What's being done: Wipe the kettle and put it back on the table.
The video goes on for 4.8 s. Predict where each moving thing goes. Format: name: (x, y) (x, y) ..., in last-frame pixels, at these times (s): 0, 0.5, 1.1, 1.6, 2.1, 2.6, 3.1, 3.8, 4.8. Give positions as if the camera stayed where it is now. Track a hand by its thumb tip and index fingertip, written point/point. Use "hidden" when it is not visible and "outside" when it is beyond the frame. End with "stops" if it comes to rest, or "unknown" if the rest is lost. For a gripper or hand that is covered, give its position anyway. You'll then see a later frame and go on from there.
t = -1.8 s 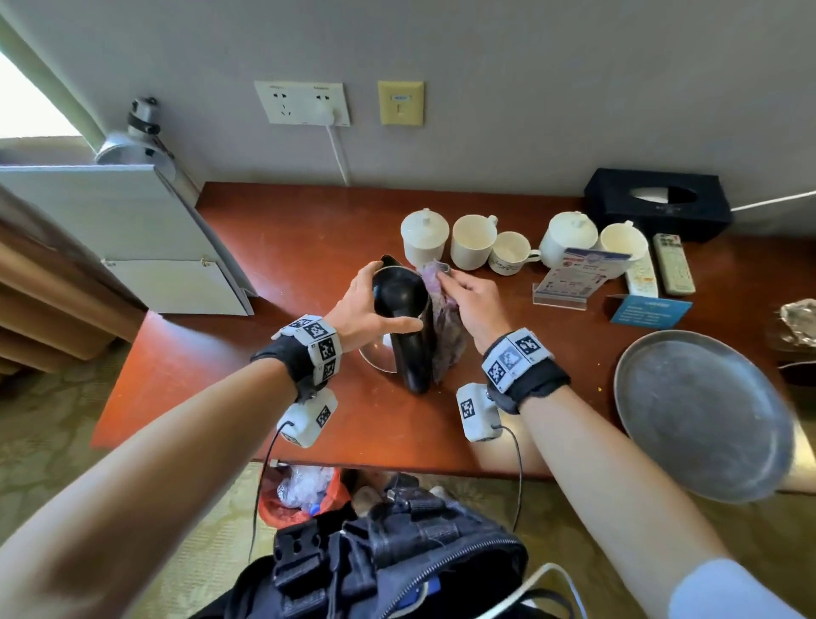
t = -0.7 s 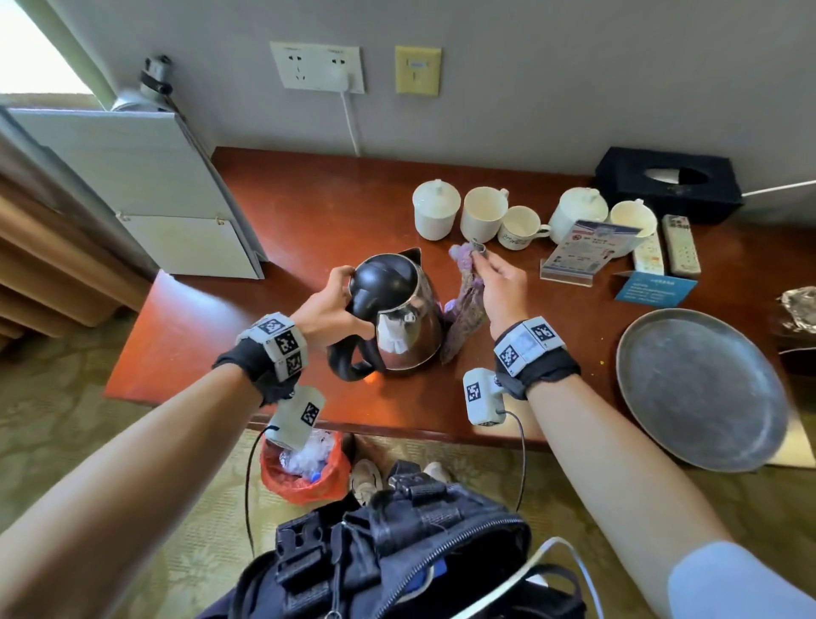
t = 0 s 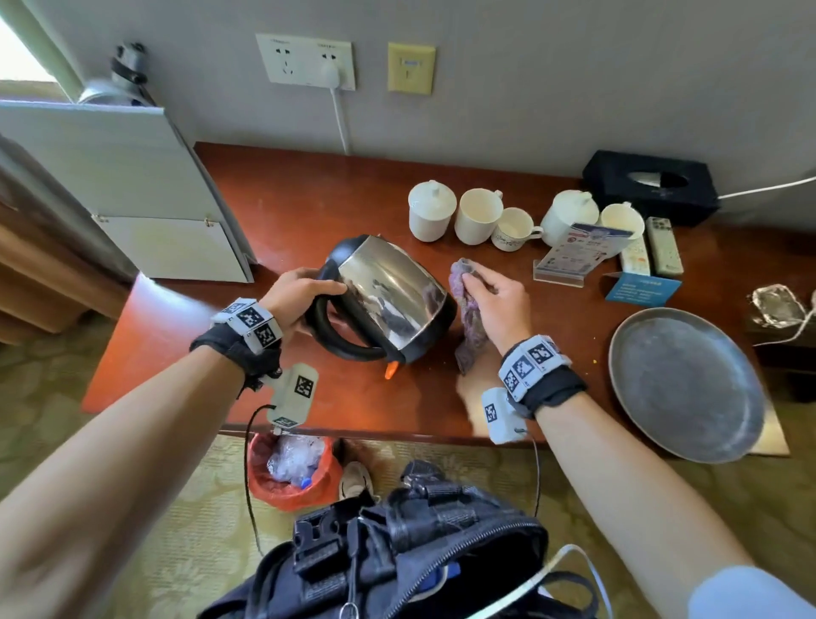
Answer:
steel electric kettle with black handle: (385, 299) (363, 279) (366, 273) (360, 286) (364, 295) (396, 296) (405, 302) (404, 305) (442, 268)
purple cleaning cloth: (468, 314) (397, 251) (402, 258) (398, 260) (422, 284) (441, 277) (451, 278) (460, 311) (488, 269)
left hand: (345, 291)/(340, 281) (348, 269)/(340, 272) (339, 256)/(322, 259) (357, 271)/(342, 238) (345, 292)/(329, 248) (402, 273)/(372, 242) (405, 266)/(374, 242) (404, 275)/(375, 245) (439, 248)/(406, 222)
right hand: (464, 277)/(463, 262) (388, 282)/(372, 259) (405, 267)/(391, 245) (398, 270)/(388, 252) (418, 260)/(411, 263) (434, 282)/(428, 268) (454, 268)/(445, 255) (468, 274)/(454, 277) (495, 266)/(493, 241)

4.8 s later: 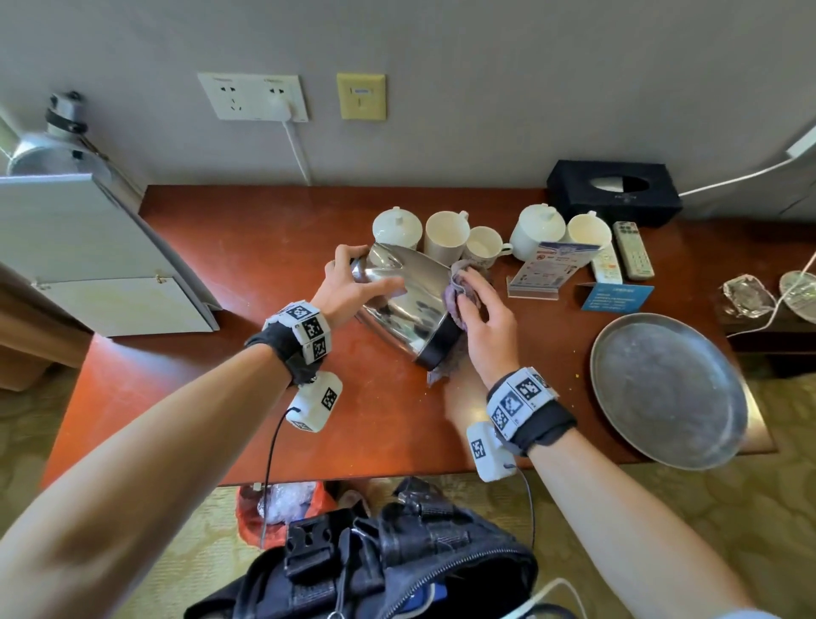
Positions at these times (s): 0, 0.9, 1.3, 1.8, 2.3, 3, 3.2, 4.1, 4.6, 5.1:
steel electric kettle with black handle: (411, 304) (398, 338) (388, 359) (382, 363) (394, 362) (406, 362) (409, 350) (397, 370) (387, 369) (352, 322)
purple cleaning cloth: (456, 303) (454, 344) (445, 346) (430, 349) (402, 311) (413, 295) (430, 284) (486, 357) (465, 370) (427, 394)
left hand: (405, 286)/(370, 258) (389, 298)/(368, 276) (368, 335)/(351, 298) (369, 336)/(335, 307) (394, 336)/(362, 291) (407, 339)/(382, 279) (420, 332)/(396, 265) (377, 390)/(403, 304) (385, 394)/(393, 313) (331, 323)/(299, 257)
right hand: (463, 299)/(459, 274) (458, 344)/(453, 316) (448, 331)/(434, 315) (437, 344)/(426, 322) (405, 309)/(387, 288) (418, 287)/(408, 269) (433, 275)/(424, 261) (498, 312)/(489, 300) (471, 327)/(458, 318) (420, 354)/(411, 332)

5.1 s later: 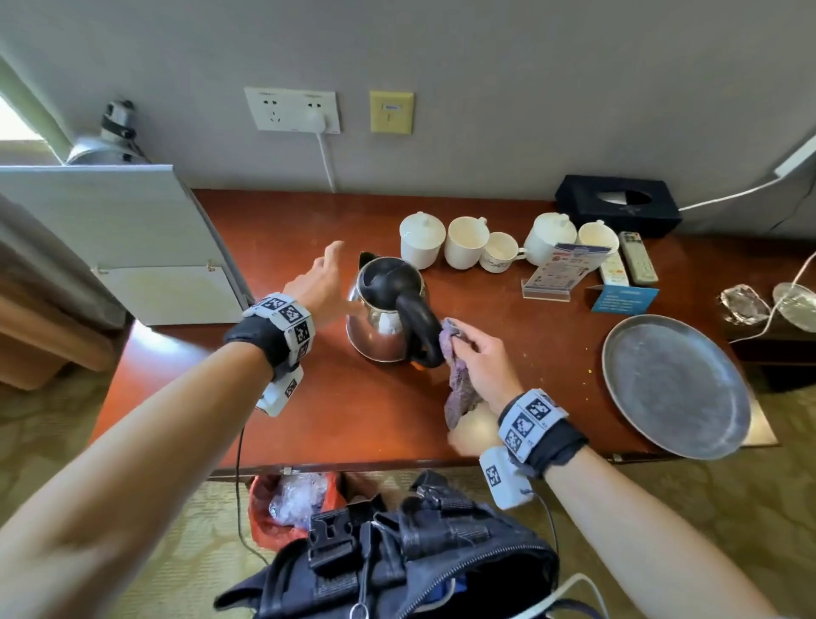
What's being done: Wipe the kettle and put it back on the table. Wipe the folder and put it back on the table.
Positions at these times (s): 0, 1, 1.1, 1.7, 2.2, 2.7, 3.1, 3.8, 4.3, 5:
steel electric kettle with black handle: (388, 310) (380, 294) (378, 294) (402, 302) (539, 181) (575, 134) (537, 155) (518, 188) stops
purple cleaning cloth: (458, 376) (454, 342) (454, 342) (496, 337) (618, 283) (636, 235) (616, 228) (588, 237) (600, 237) (592, 291)
left hand: (369, 310)/(340, 249) (383, 324)/(345, 284) (373, 322)/(344, 298) (372, 309)/(358, 294) (499, 166)/(488, 145) (547, 112)/(548, 102) (516, 135)/(516, 130) (495, 169)/(502, 162) (504, 163)/(487, 141) (483, 216)/(448, 184)
right hand: (452, 338)/(442, 319) (455, 303)/(453, 285) (456, 303)/(454, 285) (500, 294)/(495, 273) (638, 219)/(629, 199) (646, 167)/(634, 160) (622, 171)/(615, 165) (584, 192)/(580, 184) (599, 193)/(589, 184) (582, 229)/(564, 217)

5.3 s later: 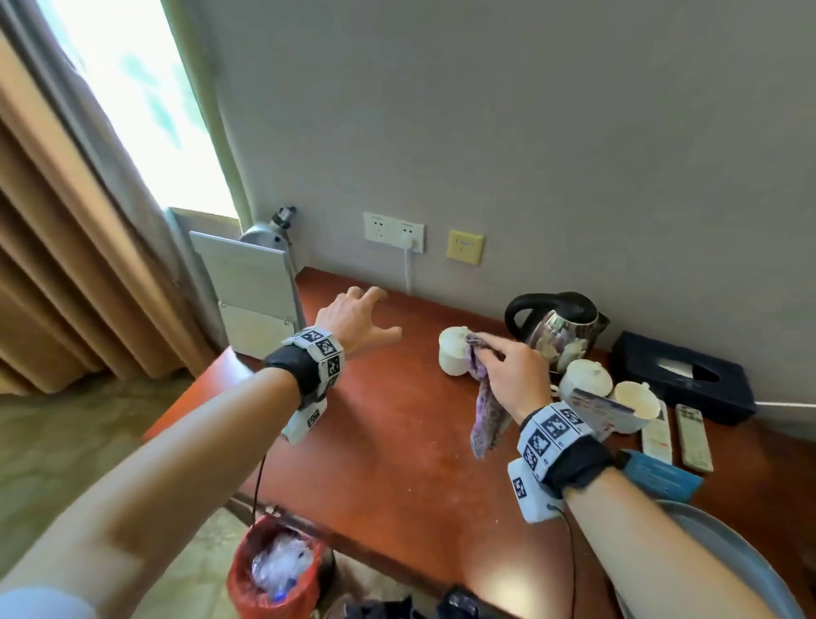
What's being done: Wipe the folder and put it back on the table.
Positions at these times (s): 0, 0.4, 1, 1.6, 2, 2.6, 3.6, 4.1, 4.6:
purple cleaning cloth: (487, 402) (361, 365) (313, 332) (364, 330) (447, 365) (496, 403) (392, 348) (395, 323) (423, 324)
white-grey folder: (252, 296) (252, 296) (255, 304) (287, 314) (381, 343) (422, 372) (402, 374) stops
left hand: (397, 328)/(379, 293) (275, 301)/(258, 273) (247, 253)/(250, 228) (305, 257)/(310, 257) (416, 293)/(419, 290) (417, 319)/(416, 307) (378, 324)/(366, 346) (371, 310)/(364, 357) (381, 330)/(386, 345)
right hand: (476, 345)/(467, 332) (347, 312)/(339, 304) (306, 284)/(301, 279) (364, 284)/(362, 278) (458, 320)/(456, 311) (516, 349)/(518, 340) (383, 351)/(398, 329) (383, 338)/(389, 315) (412, 320)/(425, 308)

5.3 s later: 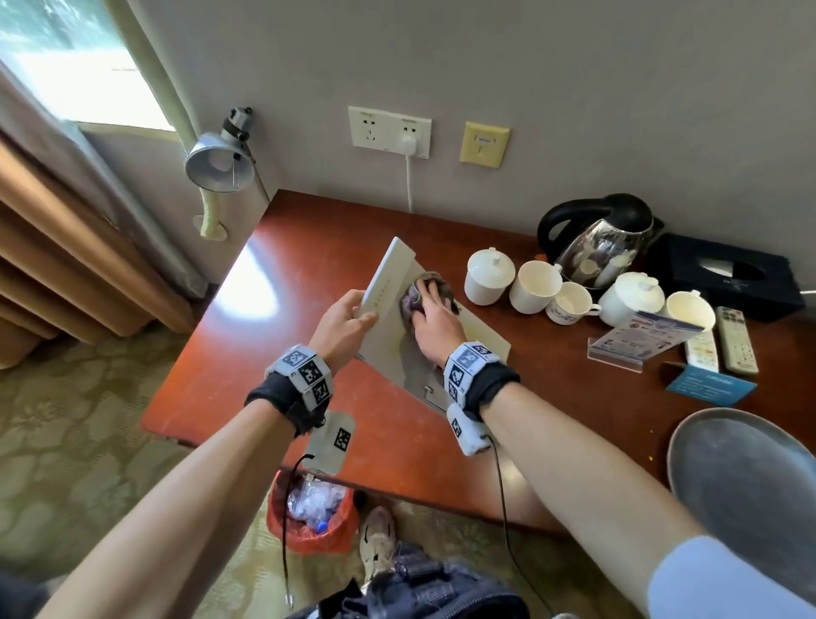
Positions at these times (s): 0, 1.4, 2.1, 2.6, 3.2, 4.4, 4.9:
purple cleaning cloth: (427, 296) (420, 328) (453, 369) (449, 355) (496, 352) (458, 386) (468, 368)
white-grey folder: (423, 332) (429, 342) (433, 359) stops
left hand: (373, 312)/(378, 301) (367, 335)/(371, 326) (365, 358)/(367, 352) (365, 351)/(367, 342) (374, 344)/(365, 327) (409, 401)/(411, 349) (436, 406)/(408, 354)
right hand: (416, 312)/(419, 280) (417, 350)/(402, 320) (411, 383)/(400, 353) (418, 361)/(406, 332) (507, 325)/(504, 302) (459, 410)/(439, 389) (469, 400)/(449, 380)

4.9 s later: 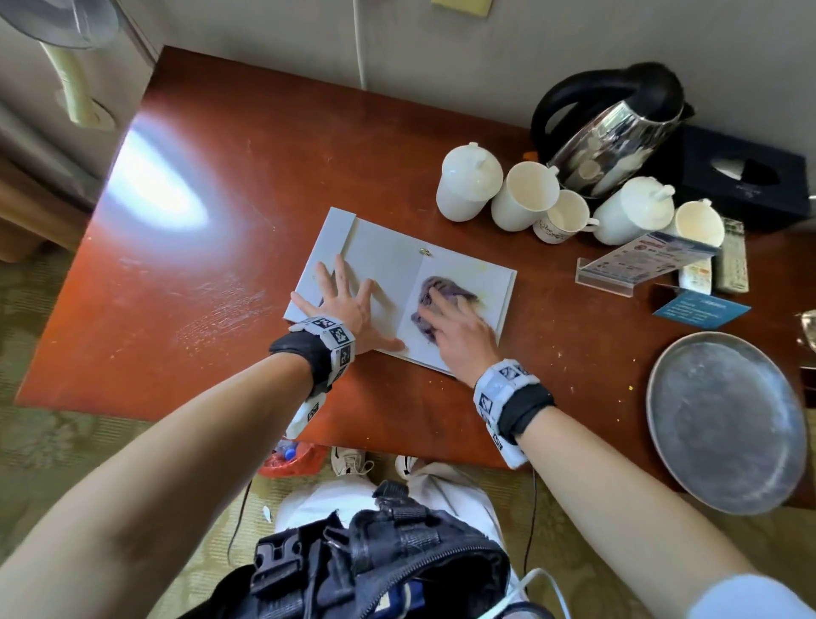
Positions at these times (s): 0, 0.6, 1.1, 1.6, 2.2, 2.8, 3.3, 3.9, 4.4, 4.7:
purple cleaning cloth: (442, 301) (443, 302) (484, 269) (484, 267) (484, 272) (445, 298) (467, 278) (435, 291) (442, 304) (443, 314)
left hand: (405, 349)/(369, 285) (407, 349)/(366, 281) (406, 350)/(367, 283) (405, 348)/(367, 282) (405, 348)/(368, 281) (407, 347)/(368, 283) (406, 347)/(368, 282) (407, 347)/(368, 284) (405, 347)/(368, 283) (379, 296)/(338, 247)
right hand: (444, 339)/(419, 316) (447, 339)/(422, 315) (482, 292)/(465, 270) (481, 288)/(466, 266) (476, 301)/(459, 272) (438, 328)/(414, 314) (454, 309)/(437, 290) (431, 320)/(407, 311) (445, 331)/(417, 323) (442, 338)/(412, 326)

